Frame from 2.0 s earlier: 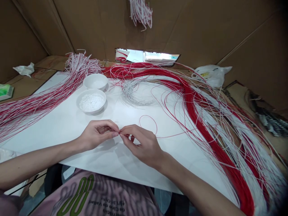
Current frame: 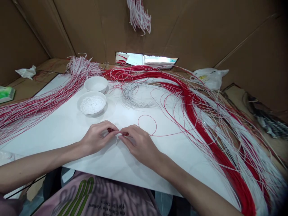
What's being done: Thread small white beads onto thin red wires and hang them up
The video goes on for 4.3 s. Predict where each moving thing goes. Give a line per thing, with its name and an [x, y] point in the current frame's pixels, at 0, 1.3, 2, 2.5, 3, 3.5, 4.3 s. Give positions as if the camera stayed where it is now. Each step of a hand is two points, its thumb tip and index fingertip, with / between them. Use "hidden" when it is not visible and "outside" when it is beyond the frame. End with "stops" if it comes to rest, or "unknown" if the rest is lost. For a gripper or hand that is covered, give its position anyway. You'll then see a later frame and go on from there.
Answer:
right hand: [123, 135]/[121, 134] [128, 134]/[124, 135] [128, 136]/[125, 140] [127, 136]/[125, 140] [127, 137]/[125, 140] [126, 137]/[122, 140] [124, 135]/[121, 137]

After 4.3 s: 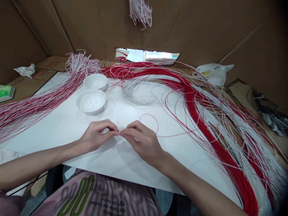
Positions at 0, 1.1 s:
left hand: [118, 132]/[118, 133] [115, 118]/[120, 116]
right hand: [124, 133]/[121, 135] [129, 129]/[127, 132]

